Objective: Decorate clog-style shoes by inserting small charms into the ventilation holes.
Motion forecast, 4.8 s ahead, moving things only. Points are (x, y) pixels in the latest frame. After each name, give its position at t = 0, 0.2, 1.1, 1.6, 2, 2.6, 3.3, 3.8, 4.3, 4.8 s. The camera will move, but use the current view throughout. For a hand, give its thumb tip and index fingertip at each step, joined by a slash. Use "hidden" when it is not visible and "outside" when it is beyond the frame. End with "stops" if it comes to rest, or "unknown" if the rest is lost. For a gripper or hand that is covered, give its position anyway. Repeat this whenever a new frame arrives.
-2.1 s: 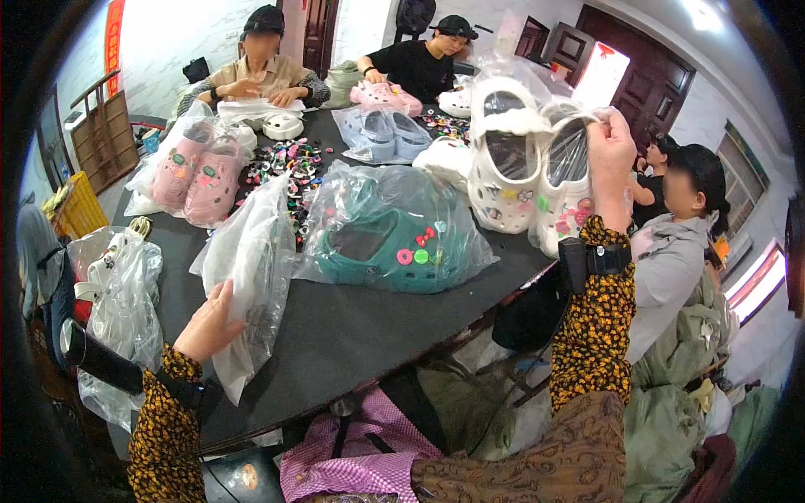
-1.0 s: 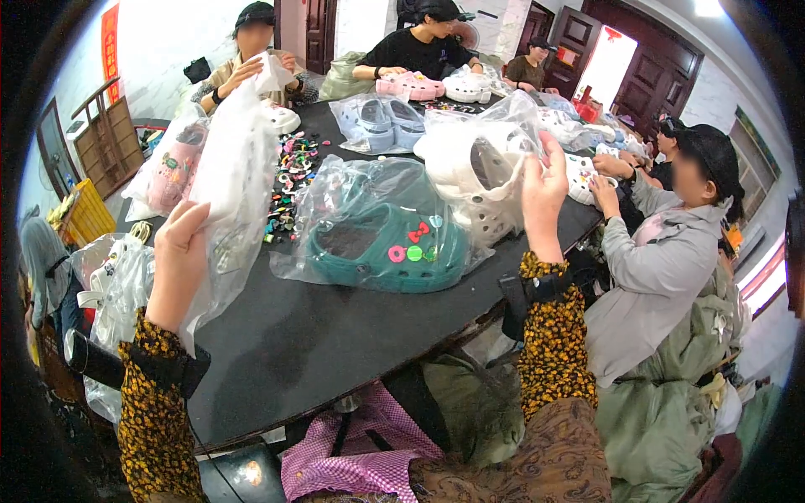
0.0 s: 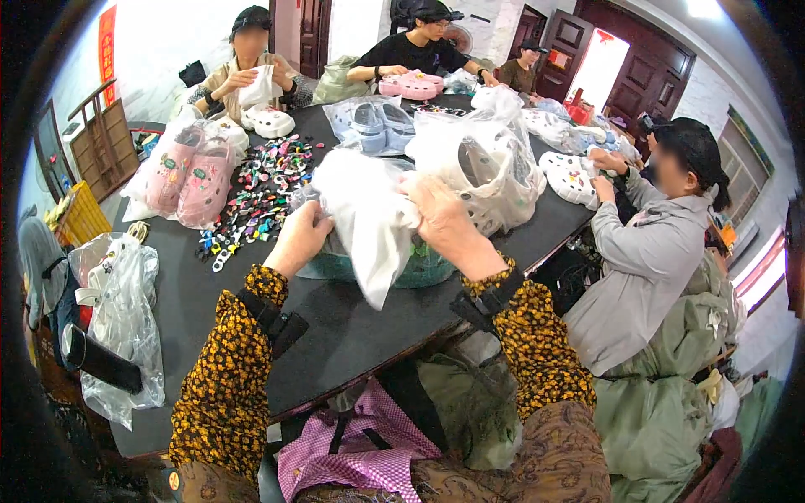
white translucent wrapping bag: (365, 220) (410, 182) (421, 238) stops
clear plastic bag: (321, 245) (347, 212) (295, 268) (281, 275) (292, 271) (292, 268) (383, 192) (246, 214) (170, 386) (134, 315)
teal clog with dinosaur charm: (409, 267) (379, 243) (295, 304) (300, 297) (298, 295) (276, 318) (212, 317) (149, 227) (175, 298) (228, 333)
teal clog with avocado charm: (349, 198) (347, 199) (309, 227) (305, 228) (305, 223) (290, 221) (210, 224) (142, 123) (148, 246) (202, 270)
red bow charm: hidden hidden (305, 260) (313, 258) (293, 265) (275, 297) (212, 288) (124, 175) (182, 235) (243, 299)
round green charm: (395, 240) (394, 238) (298, 291) (305, 287) (297, 288) (282, 327) (219, 317) (139, 206) (186, 263) (246, 323)
light blue and white charm: hidden hidden hidden hidden hidden (303, 277) (217, 265) (223, 271) (228, 277) (233, 282)
blue flip-flop charm: hidden hidden hidden hidden hidden (331, 227) (240, 211) (239, 224) (239, 236) (239, 248)
left hand: (331, 219)/(318, 217) (307, 202)/(297, 207) (226, 282)/(226, 280) (237, 287)/(238, 260) (242, 279)/(242, 254) (200, 287)/(207, 269) (162, 314)/(156, 293) (110, 257)/(103, 242) (152, 306)/(142, 294) (192, 339)/(183, 314)
right hand: (407, 205)/(398, 188) (430, 186)/(423, 174) (432, 202)/(415, 186) (365, 276)/(367, 250) (377, 290)/(378, 266) (400, 243)/(407, 203) (484, 177)/(483, 169) (230, 257)/(223, 254) (236, 398)/(216, 374) (331, 377)/(309, 353)

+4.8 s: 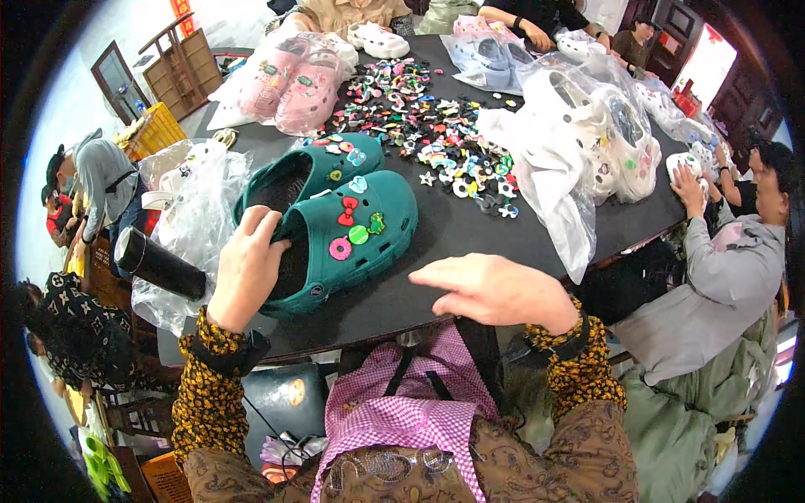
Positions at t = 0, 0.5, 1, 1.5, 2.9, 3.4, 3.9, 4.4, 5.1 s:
red bow charm: (347, 211) (344, 202) (352, 215) (360, 245) hidden hidden hidden hidden hidden
light blue and white charm: (357, 185) (354, 181) (359, 187) (368, 197) (364, 191) (364, 191) (366, 191) (370, 193) hidden
left hand: (282, 246)/(278, 217) (301, 229)/(297, 213) (324, 224)/(338, 228) (331, 243)/(342, 250) (328, 220)/(340, 226) (325, 215)/(335, 222) (322, 218)/(332, 226) (332, 221)/(346, 220) (334, 229)/(345, 234)
right hand: (440, 311)/(421, 279) (448, 280)/(435, 247) (407, 272)/(401, 226) (364, 249)/(353, 217) (353, 219)/(355, 206) (345, 227)/(353, 221) (339, 235)/(362, 238) (371, 166)/(394, 184) (338, 187)/(365, 188)

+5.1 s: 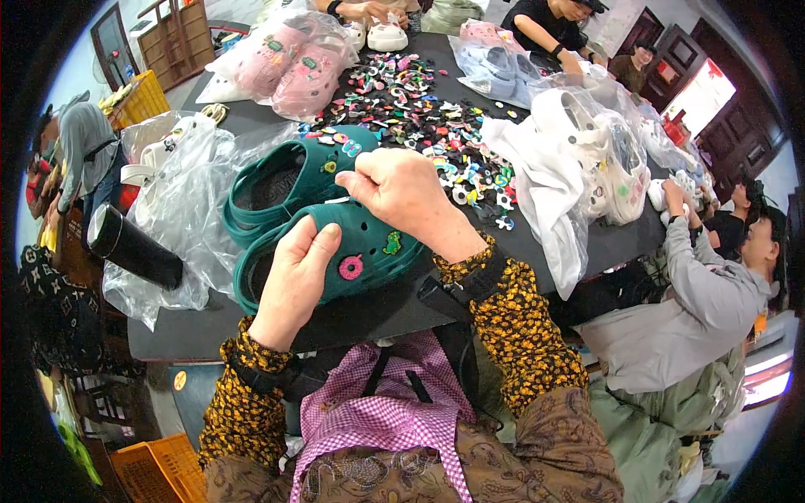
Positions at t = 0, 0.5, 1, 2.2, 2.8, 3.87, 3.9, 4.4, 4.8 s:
teal clog with avocado charm: (302, 172) (302, 172) (302, 172) (302, 172) (299, 170) (310, 167) (313, 166) stops
blue flip-flop charm: (351, 148) (351, 148) (351, 148) hidden hidden (355, 163) (358, 163) (357, 168) (362, 174)
left hand: (336, 227)/(346, 232) (330, 219)/(339, 230) (329, 218)/(330, 232) (314, 196)/(315, 191) (334, 190)/(316, 208) (316, 147)/(316, 164) (314, 144)/(315, 163) (312, 155)/(312, 170) (320, 159)/(316, 177)
right hand: (342, 181)/(369, 185) (350, 178)/(375, 188) (414, 129)/(432, 143) (350, 172)/(342, 154) (349, 181)/(351, 168) (406, 139)/(404, 132) (414, 139)/(412, 133) (358, 159)/(342, 149) (361, 166)/(358, 155)

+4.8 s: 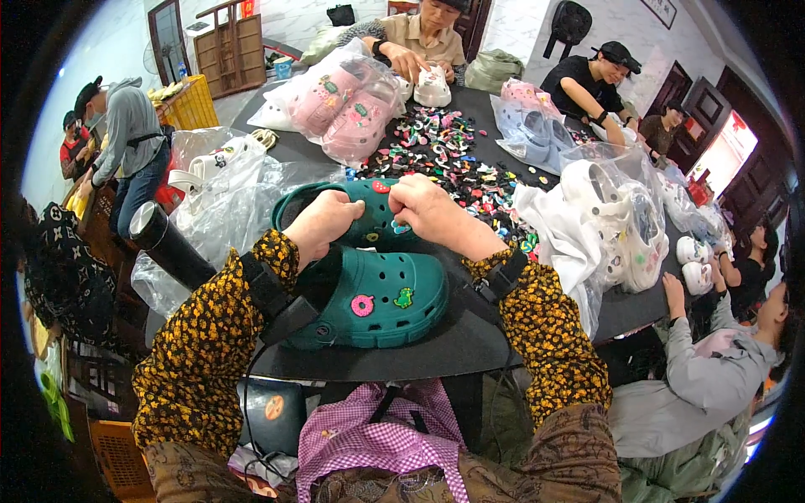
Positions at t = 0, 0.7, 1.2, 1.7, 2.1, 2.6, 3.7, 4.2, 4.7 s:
left hand: (363, 207)/(357, 222) (359, 197)/(357, 212) (358, 195)/(354, 210) (360, 206)/(355, 221) (366, 210)/(355, 226) (354, 203)/(348, 217) (329, 291)/(329, 273) (332, 279)/(326, 261) (352, 288)/(339, 281)
right hand: (400, 219)/(398, 209) (403, 227)/(397, 207) (404, 231)/(400, 223) (410, 192)/(404, 176) (398, 202)/(397, 192) (416, 200)/(415, 194) (494, 200)/(487, 196) (435, 234)/(435, 225) (448, 213)/(442, 212)

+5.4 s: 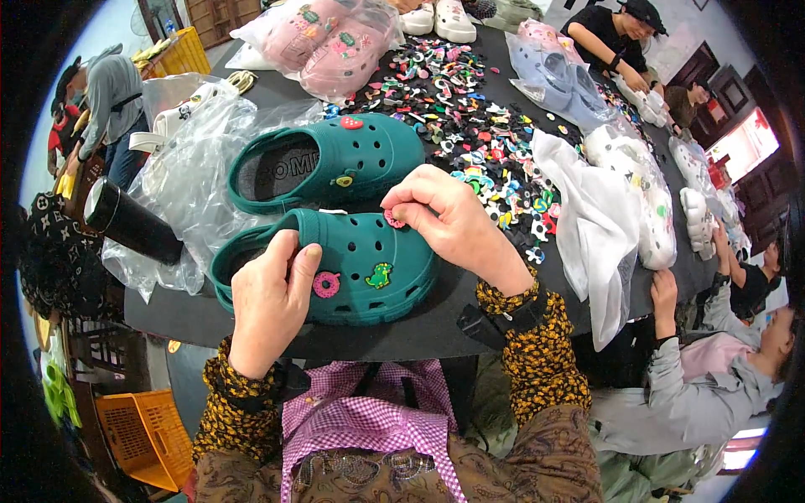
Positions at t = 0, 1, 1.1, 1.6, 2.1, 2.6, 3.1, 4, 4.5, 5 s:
red bow charm: (473, 220) (473, 220) (473, 220) (473, 220) (473, 220) (473, 220) (473, 220) (473, 220) (470, 212) (408, 142)
pink and yellow donut charm: (395, 218) (389, 220) (389, 218) (384, 212) (382, 215) (385, 221) (378, 225) stops
left hand: (315, 247)/(297, 255) (317, 248)/(301, 251) (316, 248)/(299, 251) (317, 250)/(301, 251) (317, 250)/(301, 251) (319, 252)/(302, 253) (319, 258)/(306, 258) (311, 245)/(296, 243) (313, 246)/(298, 244) (303, 218)/(297, 183)
right hand: (400, 207)/(392, 204) (402, 222)/(401, 216) (404, 216)/(398, 209) (394, 213)/(396, 203) (394, 224)/(393, 214) (407, 242)/(391, 225) (405, 253)/(386, 230) (495, 166)/(486, 156) (473, 224)/(474, 210) (414, 155)/(424, 140)

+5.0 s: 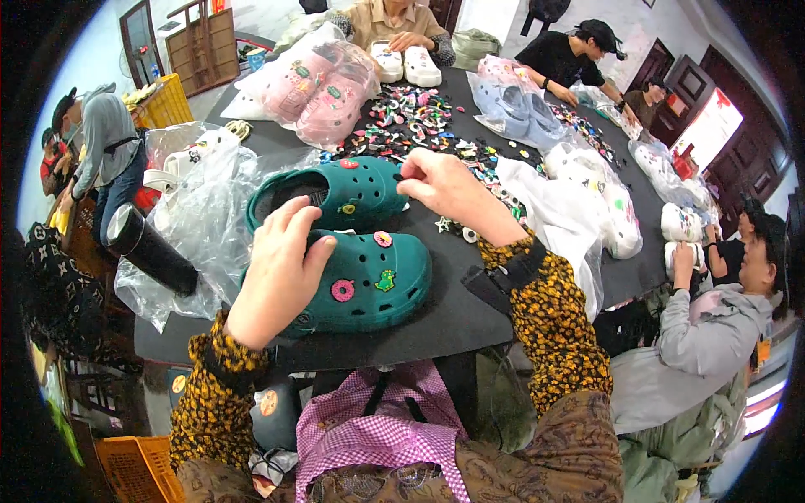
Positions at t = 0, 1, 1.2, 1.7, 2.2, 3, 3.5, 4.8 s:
red bow charm: (399, 177) (368, 177) (359, 179) (359, 177) (355, 180) (351, 188) (352, 186) hidden
left hand: (321, 241)/(315, 213) (343, 246)/(336, 226) (343, 245)/(338, 226) (343, 247)/(339, 227) (343, 247)/(338, 225) (343, 248)/(340, 231) (342, 247)/(341, 230) (227, 280)/(209, 262)
right hand: (403, 188)/(409, 176) (377, 179)/(378, 174) (376, 185)/(377, 179) (377, 186)/(375, 176) (376, 194)/(371, 183) (390, 208)/(364, 196) (391, 205)/(366, 194) (326, 244)/(331, 220)

